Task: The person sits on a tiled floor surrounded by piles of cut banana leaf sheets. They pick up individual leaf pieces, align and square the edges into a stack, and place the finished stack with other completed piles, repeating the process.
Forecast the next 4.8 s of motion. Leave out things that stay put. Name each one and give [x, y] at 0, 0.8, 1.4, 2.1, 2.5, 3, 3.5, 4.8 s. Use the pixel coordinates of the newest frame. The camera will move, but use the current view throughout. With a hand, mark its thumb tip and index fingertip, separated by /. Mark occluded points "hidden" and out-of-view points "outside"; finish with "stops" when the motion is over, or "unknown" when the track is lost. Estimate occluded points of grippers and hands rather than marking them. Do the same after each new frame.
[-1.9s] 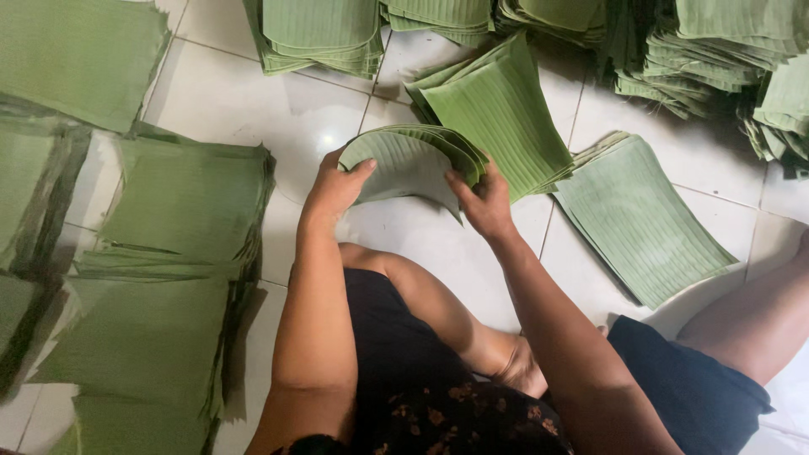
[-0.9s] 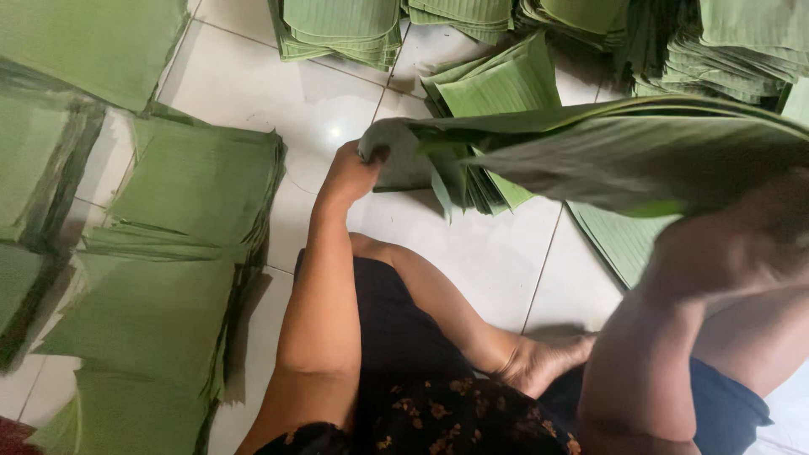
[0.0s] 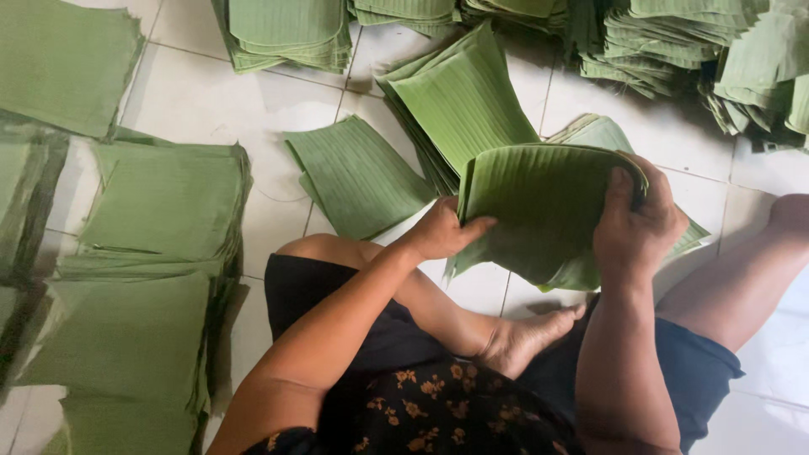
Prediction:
bunch of glossy green banana leaf sheets: [546, 212] [554, 256] [552, 283] [377, 198] [285, 189] [170, 199] [173, 211] [173, 211]
left hand: [488, 223]/[491, 208] [495, 246]/[503, 231] [489, 249]/[495, 237] [281, 270]/[278, 248] [204, 254]/[195, 232] [158, 230]/[148, 221] [203, 214]/[180, 200] [289, 145]/[286, 137]
right hand: [622, 175]/[626, 163] [593, 247]/[598, 228] [640, 244]/[640, 242] [424, 246]/[418, 224] [378, 248]/[374, 234] [433, 241]/[428, 234] [404, 198]/[401, 181] [392, 232]/[394, 222]

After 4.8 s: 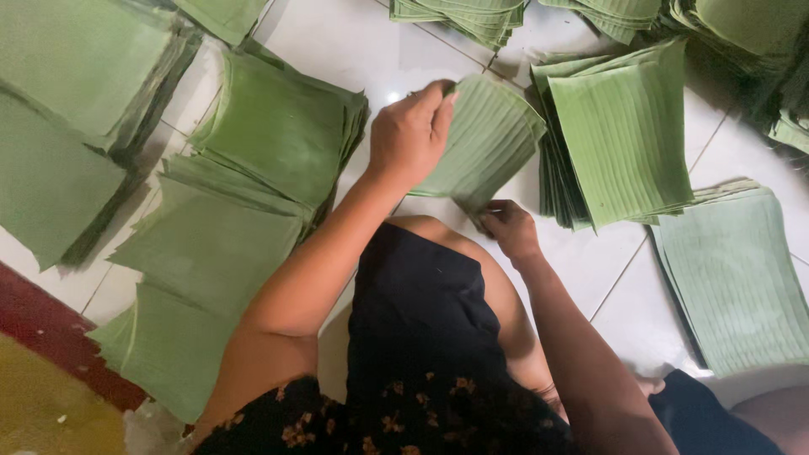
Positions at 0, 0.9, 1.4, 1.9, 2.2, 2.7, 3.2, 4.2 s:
thin bunch of pale banana leaf sheets: [480, 142] [155, 175] [213, 248] stops
small green leaf sheet with yellow edge: hidden [370, 179] [365, 184] [368, 184] [375, 166] [119, 363] [149, 367] hidden
left hand: [452, 95]/[450, 86] outside [130, 255]/[82, 251] [351, 210]/[314, 186] [347, 186]/[342, 163] [108, 364]/[92, 345] [146, 361]/[136, 356] [625, 275]/[648, 233]
right hand: [484, 217]/[487, 207] [425, 187]/[433, 143] [422, 187]/[425, 158] [439, 171]/[437, 150] [488, 191]/[491, 182] [583, 279]/[578, 272] [574, 310]/[574, 297] [802, 320]/outside

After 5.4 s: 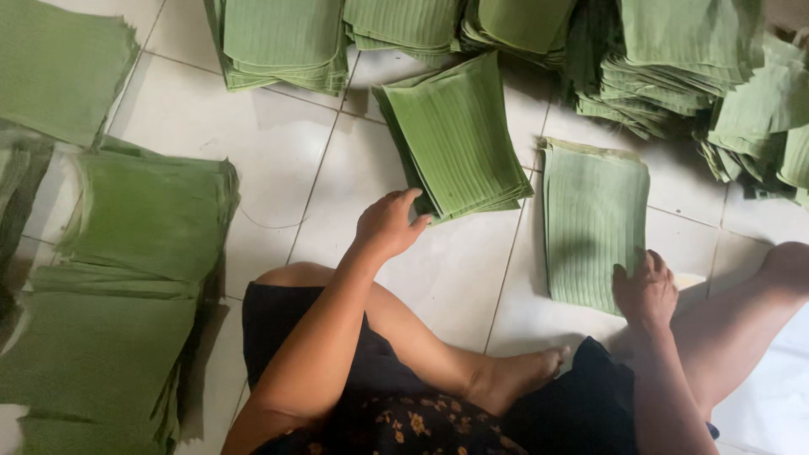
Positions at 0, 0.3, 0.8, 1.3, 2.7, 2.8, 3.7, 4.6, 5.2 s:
stack of pale grey-green banana leaf sheets: [594, 225] [576, 228] stops
bundle of ribbed banana leaf sheets: [402, 20] [402, 20] [402, 20] outside [531, 288] [518, 287] [523, 274] [509, 270] [507, 265]
left hand: [427, 218]/[414, 190] [415, 157]/[407, 145] [398, 138]/[396, 133] [404, 144]/[402, 136] [485, 304]/[486, 261] [478, 307]/[476, 248] [460, 266]/[461, 239] stops
right hand: [615, 268]/[637, 247] [527, 172]/[537, 150] [384, 49]/outside [408, 15]/outside [541, 326]/[547, 308] [530, 316]/[539, 296] [579, 298]/[656, 264] [545, 300]/[567, 259] [523, 318]/[519, 302]

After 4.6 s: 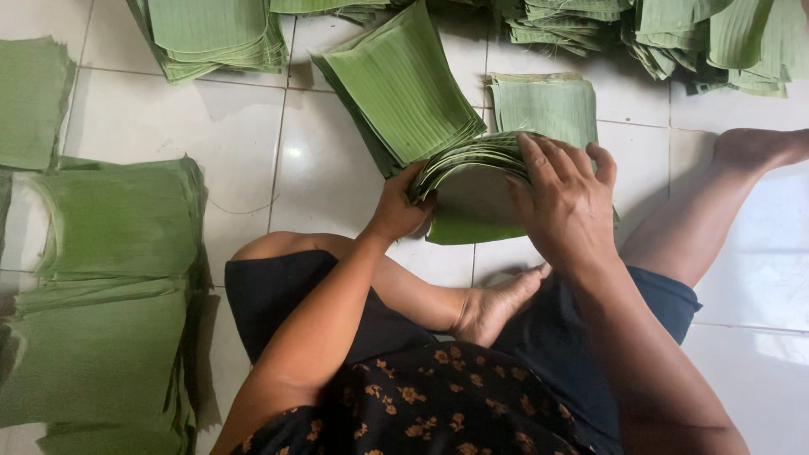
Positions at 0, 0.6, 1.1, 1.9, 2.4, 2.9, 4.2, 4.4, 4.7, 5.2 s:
bundle of ribbed banana leaf sheets: [480, 179] [477, 174] [463, 163] [468, 152] [403, 133] [444, 165] [493, 181] [491, 183] [490, 165] [476, 168]
few pale leaf sheets with curled edge: hidden hidden [489, 191] [684, 89] [615, 124] [577, 114] stops
few broad pale green leaf sheets: hidden hidden hidden hidden hidden hidden hidden hidden [535, 173] [647, 131]
left hand: [433, 195]/[432, 164] [434, 192]/[435, 164] [454, 210]/[438, 158] [411, 158]/[411, 146] [344, 137]/[338, 125] [378, 164]/[378, 148] [456, 202]/[453, 162] [467, 211]/[457, 162] [465, 209]/[455, 156] [441, 171]/[443, 161]
right hand: [511, 182]/[521, 135] [493, 199]/[484, 181] [517, 149]/[528, 146] [750, 24]/[763, 18] [620, 195]/[610, 200] [516, 233]/[558, 207] [534, 182]/[534, 154] [543, 164]/[540, 156] [614, 136]/[601, 125] unknown

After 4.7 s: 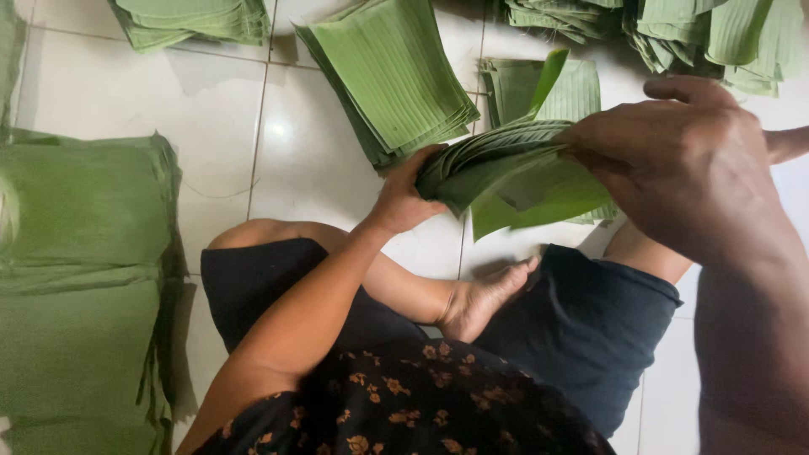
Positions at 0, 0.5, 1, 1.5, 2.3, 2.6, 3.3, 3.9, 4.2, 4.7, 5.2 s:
bundle of ribbed banana leaf sheets: [480, 158] [466, 160] [455, 142] [451, 146] [442, 140] [446, 153] [461, 179] [490, 167] [489, 174] [475, 192] [463, 187]
few broad pale green leaf sheets: [537, 190] [658, 133] [703, 112] [586, 138] [557, 125] stops
single small green leaf sheet: hidden hidden [494, 182] [494, 213] [539, 163] [562, 183] [459, 201] hidden hidden hidden hidden
left hand: [453, 202]/[444, 147] [430, 162]/[432, 151] [407, 160]/[401, 153] [403, 163]/[400, 153] [397, 146]/[395, 140] [417, 150]/[422, 142] [433, 175]/[431, 159] [436, 177]/[434, 152] [433, 179]/[433, 157] [436, 193]/[444, 165] [433, 190]/[438, 162]

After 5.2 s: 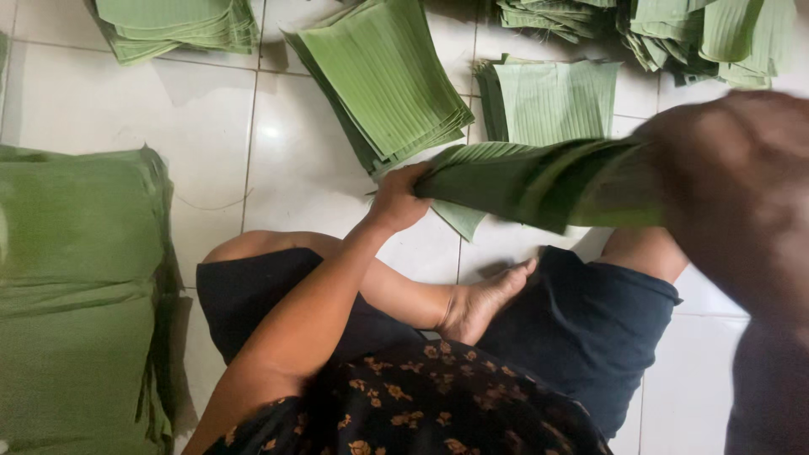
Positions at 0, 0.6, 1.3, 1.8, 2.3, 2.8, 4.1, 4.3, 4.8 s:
bundle of ribbed banana leaf sheets: [461, 190] [398, 154] [150, 82] [310, 111] [474, 198] [468, 199] [407, 176] [408, 173] [328, 306]
bunch of pale leaf sheets with brownish streaks: [569, 181] [722, 97] [382, 57] [391, 73] stops
single dark green leaf sheet: hidden hidden hidden hidden hidden hidden [459, 214] [486, 206] [560, 220]
left hand: [431, 193]/[435, 165] [338, 143]/[344, 124] [136, 121]/[114, 108] [260, 131]/[261, 122] [423, 190]/[430, 172] [424, 190]/[428, 168] [363, 139]/[374, 126] [346, 122]/[363, 109] [242, 240]/[242, 220]
right hand: [637, 146]/[646, 135] [770, 126]/[771, 110] [429, 115]/[430, 119] [428, 173]/[471, 124] [482, 202]/[485, 187] [484, 200]/[489, 187] [490, 196]/[487, 183] [515, 189]/[509, 176] [638, 184]/[635, 160]

